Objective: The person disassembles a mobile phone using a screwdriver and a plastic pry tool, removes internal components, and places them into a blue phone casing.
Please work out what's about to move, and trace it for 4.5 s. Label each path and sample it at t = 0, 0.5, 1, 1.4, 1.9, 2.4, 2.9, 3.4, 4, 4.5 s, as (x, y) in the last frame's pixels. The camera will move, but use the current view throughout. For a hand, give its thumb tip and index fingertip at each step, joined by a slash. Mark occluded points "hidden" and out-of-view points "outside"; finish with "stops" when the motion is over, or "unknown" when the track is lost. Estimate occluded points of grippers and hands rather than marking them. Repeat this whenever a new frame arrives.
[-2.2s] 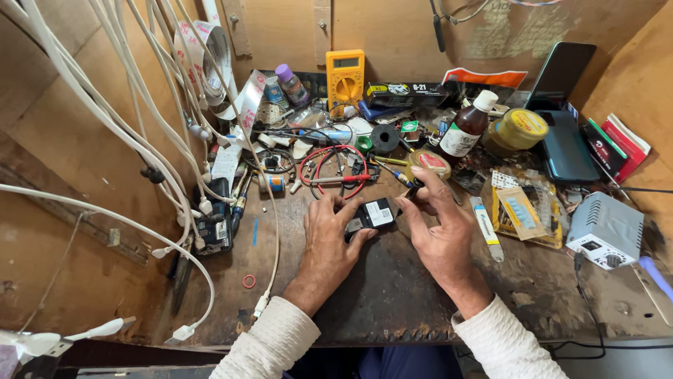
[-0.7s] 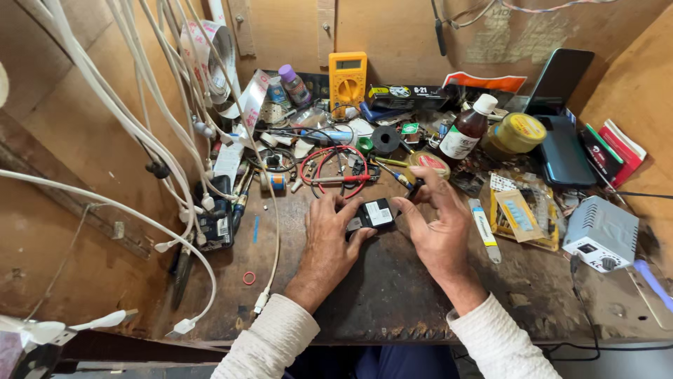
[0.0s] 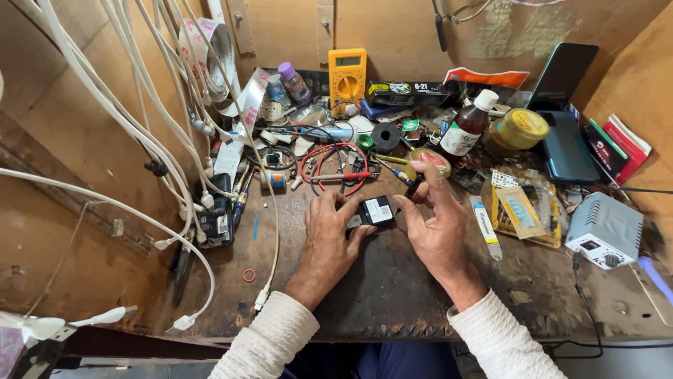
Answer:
black precision screwdriver: (411, 191) (415, 190) (424, 187) (427, 183) (415, 188) (416, 190) (418, 187) (435, 176) (412, 167) (402, 163)
left hand: (372, 230)/(360, 197) (371, 226)/(368, 198) (376, 225)/(367, 181) (376, 225)/(360, 171) (373, 223)/(358, 171) (375, 224)/(360, 177) (374, 224)/(365, 187) (375, 225)/(367, 195) stops
right hand: (398, 197)/(416, 161) (401, 200)/(418, 166) (412, 198)/(428, 161) (416, 191)/(428, 159) (416, 185)/(421, 155) (412, 182)/(423, 152) (414, 188)/(426, 149) (429, 179)/(456, 145) (401, 173)/(420, 141) (392, 172)/(406, 134)

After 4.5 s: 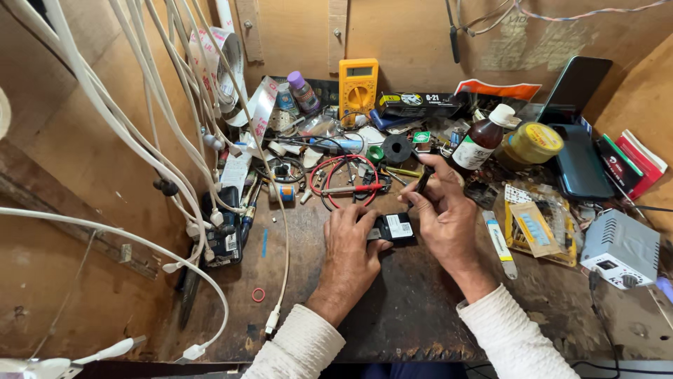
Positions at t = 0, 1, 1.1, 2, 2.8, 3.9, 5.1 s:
black precision screwdriver: (421, 184) (427, 184) (427, 186) (431, 188) (426, 186) (435, 187) (434, 191)
right hand: (409, 193)/(425, 154) (415, 190)/(432, 155) (415, 187)/(430, 155) (425, 185)/(433, 153) (415, 189)/(425, 157) (421, 186)/(438, 154) (424, 190)/(439, 153)

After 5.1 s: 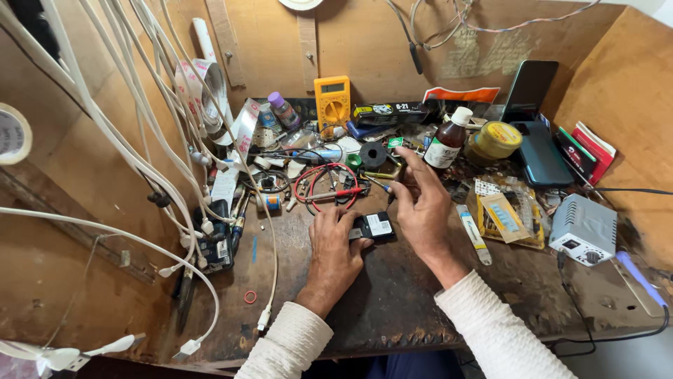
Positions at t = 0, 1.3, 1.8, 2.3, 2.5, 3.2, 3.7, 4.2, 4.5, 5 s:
blue and black keypad phone: (364, 227) (407, 220) (396, 208) (364, 227) (361, 226) (355, 221) (359, 225) (357, 224) (361, 224) (361, 220)
black precision screwdriver: (399, 181) (483, 215) (486, 215) (458, 214) (459, 214) (462, 228) stops
left hand: (368, 242)/(358, 215) (393, 228)/(406, 209) (379, 215)/(392, 199) (356, 220)/(360, 205) (357, 211)/(363, 206) (357, 205)/(360, 201) (361, 210)/(348, 188) (357, 209)/(344, 188) (354, 205)/(351, 191) (350, 205)/(351, 191)
right hand: (394, 183)/(402, 149) (474, 217)/(503, 187) (478, 218)/(508, 189) (458, 218)/(463, 198) (452, 218)/(459, 200) (375, 249)/(374, 228) (377, 251)/(383, 207) (377, 252)/(373, 222) (378, 244)/(375, 230) (375, 226)/(379, 223)

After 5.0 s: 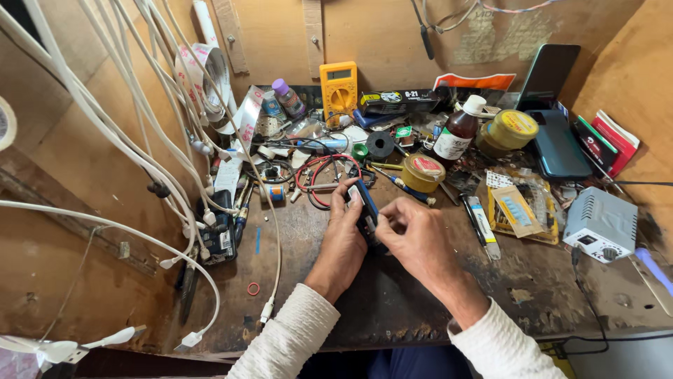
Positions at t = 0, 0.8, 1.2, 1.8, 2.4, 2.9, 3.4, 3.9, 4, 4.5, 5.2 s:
blue and black keypad phone: (366, 213) (351, 219) (428, 204) (371, 204) (375, 202) (374, 206) (367, 208) stops
flat pry tool with white and yellow grip: (484, 226) (484, 226) (484, 226) (484, 226) (484, 226) (484, 226) (480, 216) (485, 206) (480, 227) (465, 209) hidden
left hand: (354, 198)/(356, 183) (364, 212)/(328, 186) (439, 200)/(409, 174) (381, 208)/(358, 174) (380, 207)/(356, 179) (382, 205)/(360, 179) (378, 209)/(347, 184) stops
right hand: (380, 219)/(384, 216) (473, 188)/(471, 190) (454, 222)/(455, 211) (385, 228)/(392, 204) (397, 231)/(396, 215) (485, 203)/(496, 203) (472, 206)/(483, 204) (475, 218)/(483, 207) (455, 250)/(481, 229) (421, 238)/(472, 209) (423, 204)/(459, 199)

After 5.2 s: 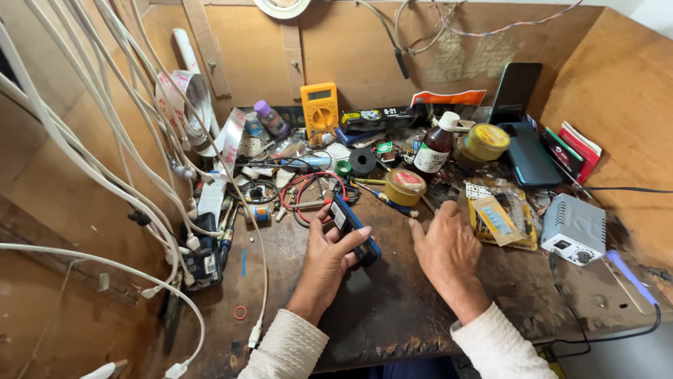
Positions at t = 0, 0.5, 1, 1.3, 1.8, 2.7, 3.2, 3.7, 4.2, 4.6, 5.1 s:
blue and black keypad phone: (353, 228) (351, 228) (343, 223) (342, 225) (343, 225) (345, 227) (339, 226) (339, 226) (341, 226) (342, 230) (349, 227)
flat pry tool with white and yellow grip: hidden hidden (412, 226) (376, 231) (379, 235) (384, 237) (389, 241) (386, 249) (396, 244) (402, 242) (368, 230)
left hand: (362, 233)/(335, 204) (361, 231)/(333, 204) (347, 215)/(322, 199) (346, 214)/(320, 201) (352, 215)/(321, 198) (356, 221)/(323, 194) (339, 215)/(323, 199) (341, 214)/(320, 203) (343, 211)/(326, 196) (317, 202)/(335, 182) (332, 203)/(338, 200)
right hand: (407, 220)/(441, 214) (418, 220)/(452, 216) (408, 228)/(408, 221) (374, 234)/(373, 226) (374, 236)/(374, 225) (378, 238)/(376, 234) (385, 243)/(385, 237) (374, 243)/(378, 237) (397, 222)/(395, 221) (400, 221)/(397, 220) (371, 232)/(369, 224)

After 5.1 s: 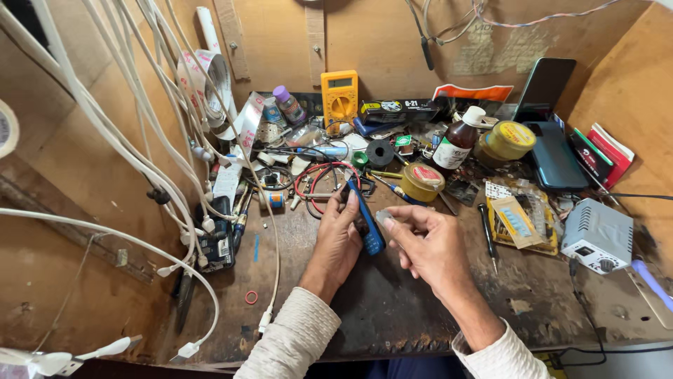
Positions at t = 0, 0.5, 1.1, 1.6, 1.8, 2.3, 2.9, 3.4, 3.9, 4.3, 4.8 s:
flat pry tool with white and yellow grip: (388, 221) (383, 222) (384, 223) (403, 219) (408, 233) (399, 240) (384, 246) (416, 233) (430, 229) (442, 226) (442, 226)
left hand: (350, 192)/(355, 188) (352, 197)/(356, 184) (354, 199)/(359, 187) (353, 196)/(356, 188) (359, 198)/(353, 188) (357, 198)/(352, 187) (355, 199)/(357, 194) (359, 201)/(356, 191) stops
right hand: (388, 223)/(386, 215) (381, 225)/(379, 219) (379, 227)/(376, 226) (401, 228)/(397, 215) (405, 240)/(403, 225) (395, 248)/(396, 232) (383, 248)/(377, 241) (413, 238)/(416, 225) (395, 231)/(395, 216) (383, 241)/(379, 227) (375, 237)/(372, 226)

